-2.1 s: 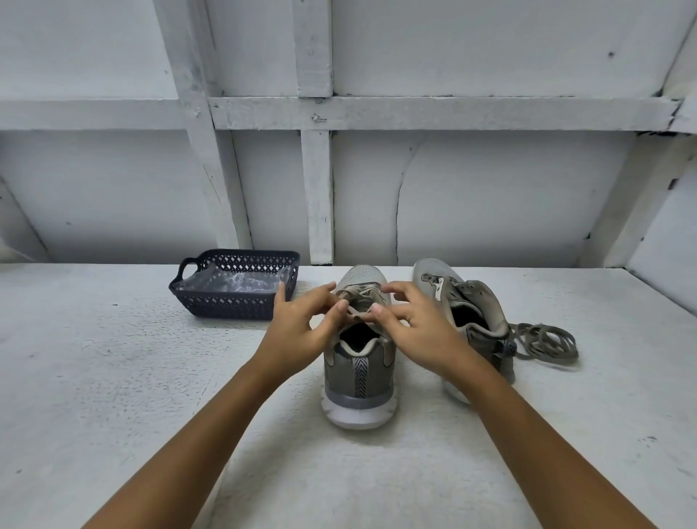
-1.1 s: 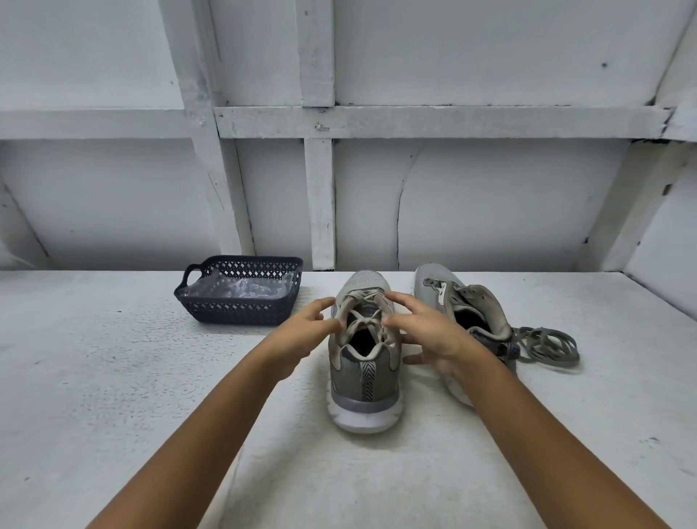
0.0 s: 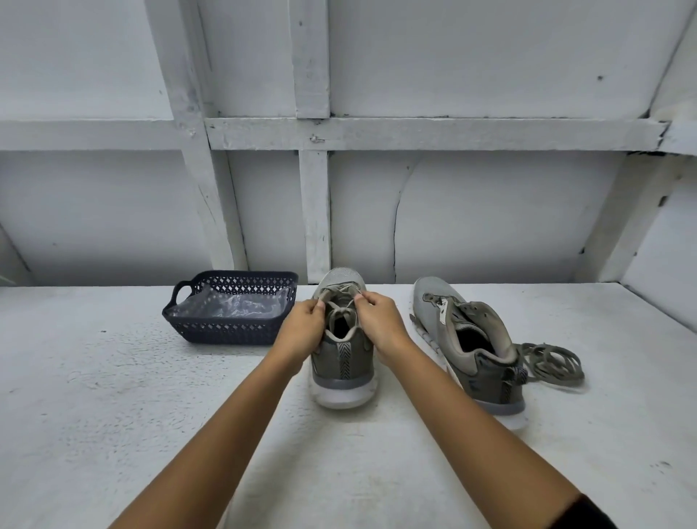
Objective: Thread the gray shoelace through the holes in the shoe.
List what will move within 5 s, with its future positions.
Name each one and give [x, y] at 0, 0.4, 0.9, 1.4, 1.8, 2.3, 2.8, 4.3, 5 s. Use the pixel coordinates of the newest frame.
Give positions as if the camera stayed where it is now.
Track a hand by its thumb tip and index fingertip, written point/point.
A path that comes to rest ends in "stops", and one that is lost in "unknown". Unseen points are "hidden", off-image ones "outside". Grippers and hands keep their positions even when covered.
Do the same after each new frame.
gray sneaker, laced: [343, 342] [350, 348] [374, 341] stops
gray shoelace: [551, 364] [551, 364] [551, 364] [556, 364] [570, 310] [514, 259] [457, 245] [479, 269] [484, 235]
left hand: [322, 299]/[336, 309] [347, 279]/[343, 260] [578, 307]/[584, 295] [545, 380]/[538, 366] [565, 281]/[558, 288] [442, 223]/[447, 225] [390, 202]/[401, 212] [431, 183]/[452, 184] [456, 281]/[470, 288]
right hand: [356, 294]/[344, 303] [384, 281]/[387, 270] [566, 313]/[553, 317] [564, 366]/[580, 377] [585, 295]/[583, 302] [556, 262]/[565, 274] [519, 283]/[512, 291] [475, 265]/[468, 286] [514, 198]/[496, 200]

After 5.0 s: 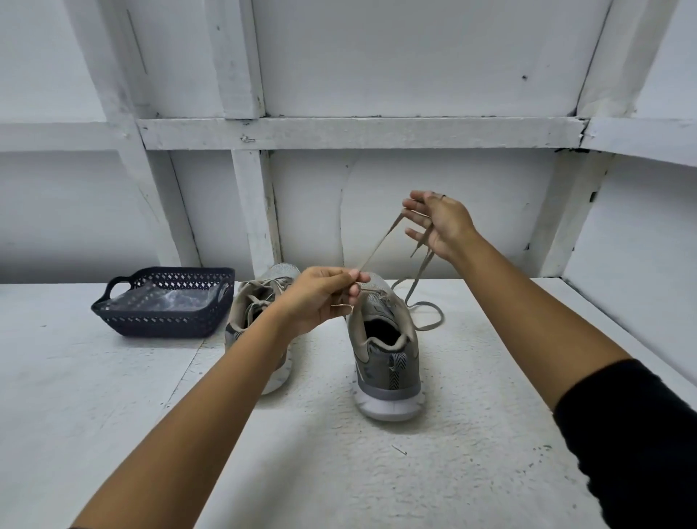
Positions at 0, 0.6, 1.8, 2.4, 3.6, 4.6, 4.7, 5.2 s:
gray sneaker, open eyelets: [383, 349] [383, 349] [383, 349] [383, 349] [383, 349] [384, 368] stops
gray shoelace: [392, 229] [402, 289] [402, 294] [395, 285] [378, 289] stops
left hand: [358, 273]/[370, 280] [353, 275]/[360, 270] [369, 261]/[373, 264] [342, 300]/[345, 294] [351, 297]/[349, 294] [355, 303]/[356, 299] [356, 304]/[356, 300] [357, 304]/[358, 319]
right hand: [425, 194]/[407, 195] [395, 255]/[387, 250] [367, 256]/[370, 259] [402, 285]/[399, 291] [409, 272]/[407, 274] [395, 300]/[399, 300] stops

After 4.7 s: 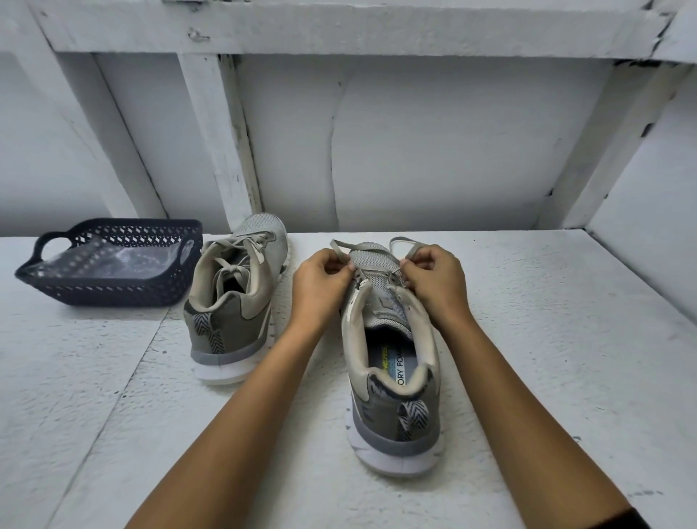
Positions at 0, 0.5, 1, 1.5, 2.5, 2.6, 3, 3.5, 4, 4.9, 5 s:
gray sneaker, open eyelets: [390, 354] [389, 354] [390, 360] [388, 369] [385, 365] [386, 365] [388, 365] [393, 367] stops
gray shoelace: [377, 249] [377, 251] [385, 251] [387, 255] [398, 244] [399, 245] [393, 244] [366, 250] [391, 207] [391, 225] [391, 225]
left hand: [352, 265]/[352, 262] [354, 265]/[354, 285] [359, 256]/[341, 289] [348, 261]/[358, 273] [350, 266]/[362, 277] [349, 267]/[361, 279] [353, 266]/[352, 286] [372, 278]/[369, 283] [382, 277]/[361, 263] [386, 143]/[386, 137] [390, 141]/[392, 136]
right hand: [402, 262]/[405, 261] [404, 265]/[410, 265] [384, 258]/[394, 284] [396, 270]/[378, 257] [365, 275]/[369, 284] [366, 275]/[371, 284] [368, 270]/[375, 276] [383, 220]/[384, 225] [392, 94]/[390, 108] [393, 108]/[390, 117] [386, 112]/[383, 121]

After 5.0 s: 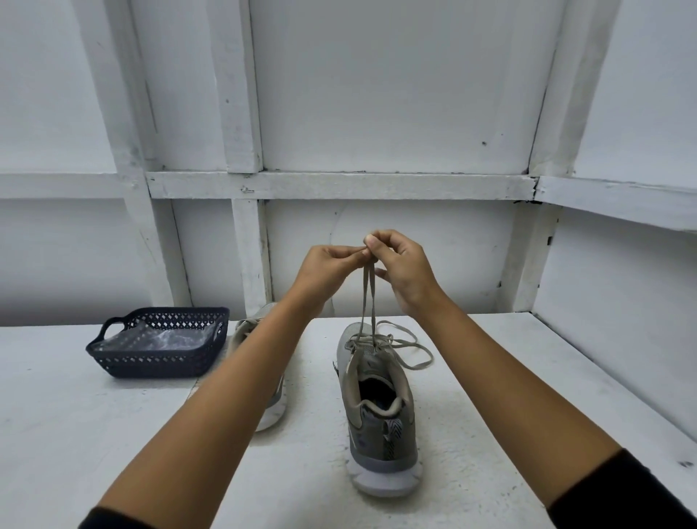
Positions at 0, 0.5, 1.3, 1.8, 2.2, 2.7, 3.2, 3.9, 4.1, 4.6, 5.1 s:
gray shoelace: [371, 302] [367, 301] [369, 293] [367, 278] [365, 311] [374, 345] [372, 292] [373, 311] [364, 344] [371, 346] [372, 310]
left hand: [368, 253]/[370, 250] [369, 249]/[377, 251] [396, 332]/[360, 311] [397, 337]/[350, 312] [371, 282]/[371, 280] [379, 328]/[365, 295] [389, 345]/[374, 351] [360, 298]/[359, 314] [364, 303]/[365, 313] [392, 348]/[383, 353] [392, 351]/[373, 369]
right hand: [365, 238]/[363, 243] [373, 239]/[364, 227] [370, 230]/[362, 235] [366, 200]/[358, 206] [373, 231]/[356, 218] [366, 325]/[359, 332] [355, 248]/[348, 248] [354, 284]/[339, 248] [365, 339]/[354, 330] [356, 317]/[353, 326] [343, 253]/[338, 270]

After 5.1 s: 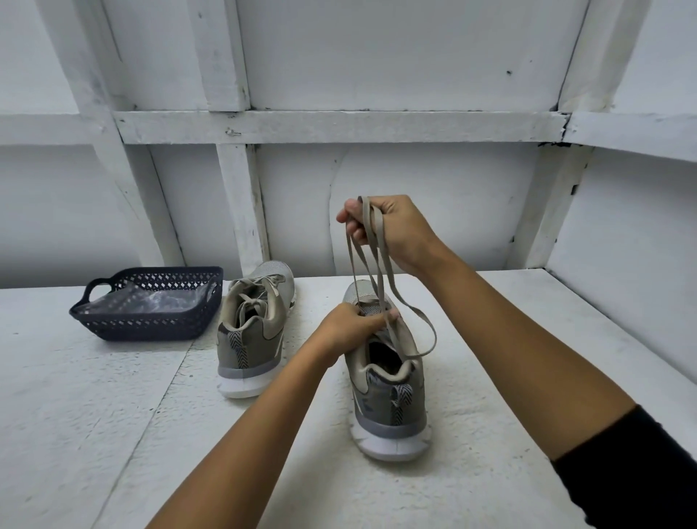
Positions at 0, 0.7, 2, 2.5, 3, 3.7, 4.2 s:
gray shoelace: [379, 267] [406, 326] [406, 348] [388, 244] [365, 218] [348, 264] [302, 278]
left hand: [399, 312]/[378, 331] [349, 265]/[360, 266] [370, 280]/[375, 287] [332, 199]/[360, 228] [315, 322]/[300, 343] [344, 238]/[345, 250] [294, 205]/[311, 203]
right hand: [345, 202]/[340, 222] [364, 298]/[367, 318] [366, 342]/[368, 364] [363, 163]/[354, 175] [380, 164]/[373, 167] [336, 219]/[316, 214] [342, 258]/[322, 255]

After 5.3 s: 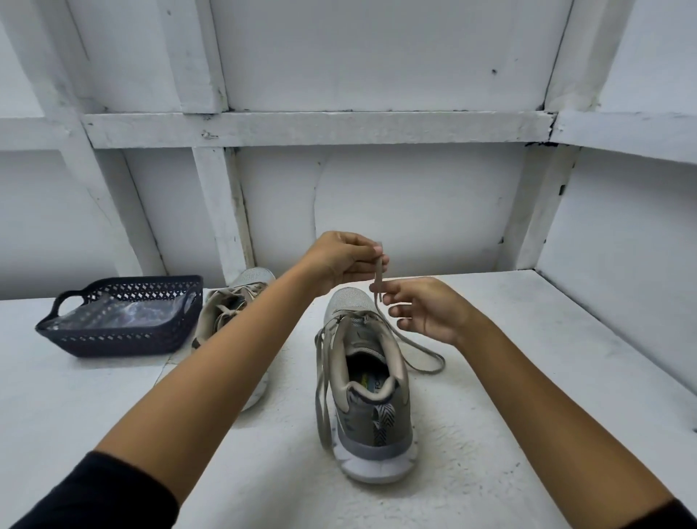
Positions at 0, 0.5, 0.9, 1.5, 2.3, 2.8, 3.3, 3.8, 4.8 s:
gray shoelace: [379, 300] [381, 294] [372, 302] [376, 305] [354, 300] [310, 326] [323, 338] [320, 336] [321, 329]
left hand: [382, 251]/[382, 249] [362, 287]/[363, 293] [361, 305]/[361, 304] [366, 320]/[367, 320] [342, 287]/[344, 289] [300, 261]/[305, 259] [354, 305]/[349, 311] [346, 315]/[339, 319] [336, 297]/[338, 303]
right hand: [387, 298]/[370, 292] [379, 308]/[376, 301] [373, 311]/[380, 314] [377, 315]/[376, 317] [373, 313]/[370, 340] [373, 315]/[371, 345] [375, 315]/[387, 348] [372, 314]/[379, 349] [370, 316]/[372, 345]

